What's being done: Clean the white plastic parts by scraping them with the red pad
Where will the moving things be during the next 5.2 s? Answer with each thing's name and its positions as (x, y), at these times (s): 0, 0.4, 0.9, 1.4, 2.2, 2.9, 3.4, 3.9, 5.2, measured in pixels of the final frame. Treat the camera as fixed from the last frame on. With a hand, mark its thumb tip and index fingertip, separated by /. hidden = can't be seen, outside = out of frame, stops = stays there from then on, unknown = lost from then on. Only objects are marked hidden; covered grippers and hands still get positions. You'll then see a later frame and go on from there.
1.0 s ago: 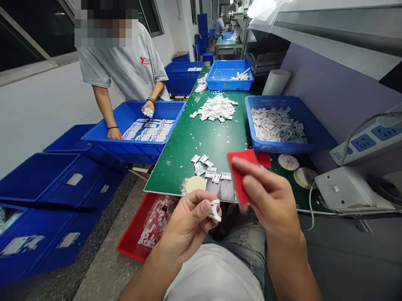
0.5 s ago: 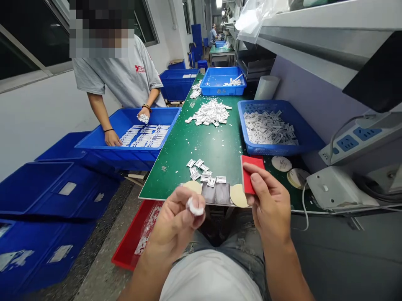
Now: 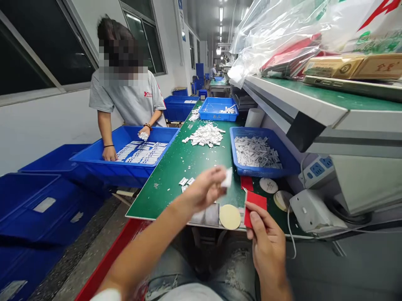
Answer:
red sanding pad: (255, 208) (266, 221) (247, 212) (184, 194) (183, 220) (212, 192) (189, 224) (205, 207) (212, 202)
white plastic part: (190, 181) (189, 174) (188, 169) (184, 209) hidden (180, 209) (183, 210) (187, 211) (194, 220)
left hand: (233, 166)/(228, 172) (211, 174)/(207, 168) (195, 168)/(193, 166) (180, 196)/(186, 198) (182, 209)/(155, 198) (180, 209)/(172, 205) (185, 217)/(171, 213) (187, 215)/(169, 214) (193, 209)/(192, 214)
right hand: (251, 207)/(246, 201) (270, 220)/(255, 212) (248, 214)/(240, 205) (190, 202)/(182, 197) (195, 197)/(193, 188) (211, 193)/(206, 185) (199, 201)/(193, 191) (205, 213)/(195, 204) (218, 208)/(211, 195)

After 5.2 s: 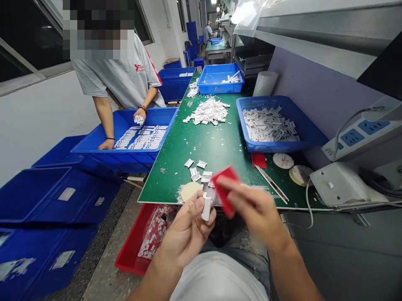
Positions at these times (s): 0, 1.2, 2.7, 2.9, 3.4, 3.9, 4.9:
red sanding pad: (227, 190) (237, 195) (261, 189) (245, 194) (219, 169) (207, 213) (206, 211)
white plastic part: (207, 207) (198, 204) hidden hidden hidden hidden hidden
white plastic part: (202, 165) (202, 165) (199, 160) (198, 176) (198, 198) (195, 206) hidden
left hand: (206, 201)/(204, 203) (202, 209)/(193, 201) (205, 165)/(203, 158) (202, 173)/(200, 170) (193, 195)/(198, 191) (195, 208)/(153, 193) unknown
right hand: (235, 197)/(225, 183) (240, 199)/(228, 187) (264, 188)/(256, 184) (252, 198)/(240, 191) (222, 178)/(213, 170) (205, 198)/(197, 191) (215, 201)/(203, 192)

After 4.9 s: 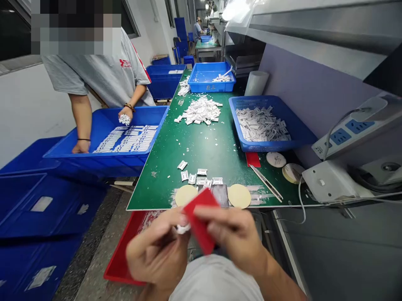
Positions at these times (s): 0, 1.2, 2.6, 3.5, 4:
red sanding pad: (203, 219) (212, 203) (251, 174) (273, 179) (279, 196)
white plastic part: hidden (195, 213) (217, 223) (235, 216) (245, 217)
right hand: (212, 207)/(199, 197) (222, 201)/(213, 184) (249, 178)/(243, 164) (253, 190)/(261, 175) (259, 206)/(269, 194)

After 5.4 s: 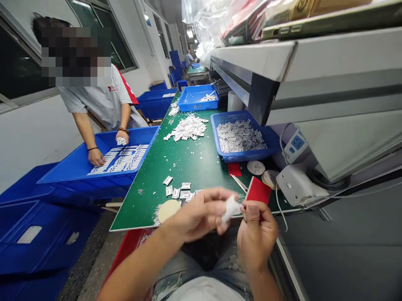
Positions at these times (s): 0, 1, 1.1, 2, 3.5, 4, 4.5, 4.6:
red sanding pad: (258, 196) (176, 235) (169, 208) (197, 180) (205, 178) (207, 195) (217, 185) (208, 191)
white plastic part: (168, 180) (175, 211) (173, 218) (158, 213) (182, 225) (185, 218) (185, 228) (185, 220)
left hand: (232, 194)/(238, 188) (172, 204)/(178, 205) (174, 211)/(174, 210) (157, 215)/(147, 203) (175, 219)/(179, 218) (182, 225)/(177, 224) (181, 230)/(173, 233) (182, 227)/(172, 228)
right hand: (245, 203)/(238, 209) (178, 237)/(162, 232) (174, 218)/(163, 211) (194, 190)/(192, 181) (199, 190)/(195, 182) (207, 210)/(197, 199) (202, 193)/(200, 181) (202, 196)/(195, 186)

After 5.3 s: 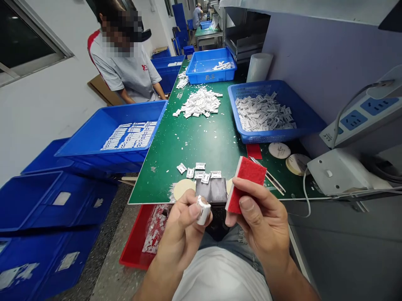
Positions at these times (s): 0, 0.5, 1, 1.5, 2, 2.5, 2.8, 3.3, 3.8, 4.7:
red sanding pad: (246, 185) (232, 210) (266, 188) (247, 186) (219, 195) (211, 183) (240, 182) (207, 202) (238, 186) (234, 173)
white plastic part: (203, 211) (220, 228) hidden hidden hidden hidden hidden hidden hidden hidden
white plastic part: (200, 166) (200, 166) (199, 161) (198, 155) (196, 186) (201, 196) (195, 188) (198, 208) (193, 191) (194, 204)
left hand: (200, 205)/(196, 206) (217, 210)/(213, 214) (230, 138)/(236, 126) (200, 157)/(198, 154) (194, 182)/(195, 178) (197, 189)/(202, 188) (196, 189)/(183, 174) (200, 210)/(163, 198) (190, 188)/(190, 182) (191, 205)/(190, 198)
right hand: (242, 192)/(236, 179) (238, 198)/(224, 190) (265, 191)/(260, 176) (261, 171)/(239, 169) (221, 183)/(217, 177) (218, 176)/(211, 170) (241, 169)/(235, 166) (217, 181)/(212, 173) (241, 178)/(235, 176) (231, 183)/(224, 175)

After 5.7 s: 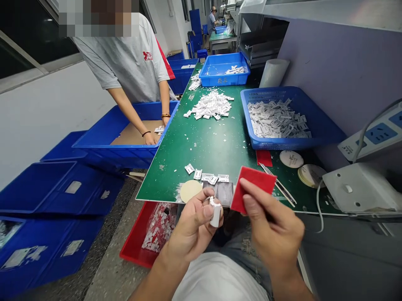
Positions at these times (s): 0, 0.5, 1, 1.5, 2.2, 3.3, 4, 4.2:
red sanding pad: (253, 191) (253, 197) (280, 185) (270, 201) (229, 200) (238, 194) (236, 176) (240, 188)
white plastic part: (215, 213) (210, 203) hidden hidden hidden hidden hidden hidden
white plastic part: (189, 169) (189, 169) (189, 169) (189, 169) (191, 186) (204, 194) (205, 200) (210, 201)
left hand: (214, 210)/(212, 198) (212, 203)/(178, 178) unknown
right hand: (234, 212)/(232, 196) (261, 196)/(252, 192) (268, 189)/(266, 173) (288, 198)/(267, 185) (232, 188)/(226, 185) (244, 184)/(237, 186) (233, 182)/(227, 174) (243, 180)/(233, 176)

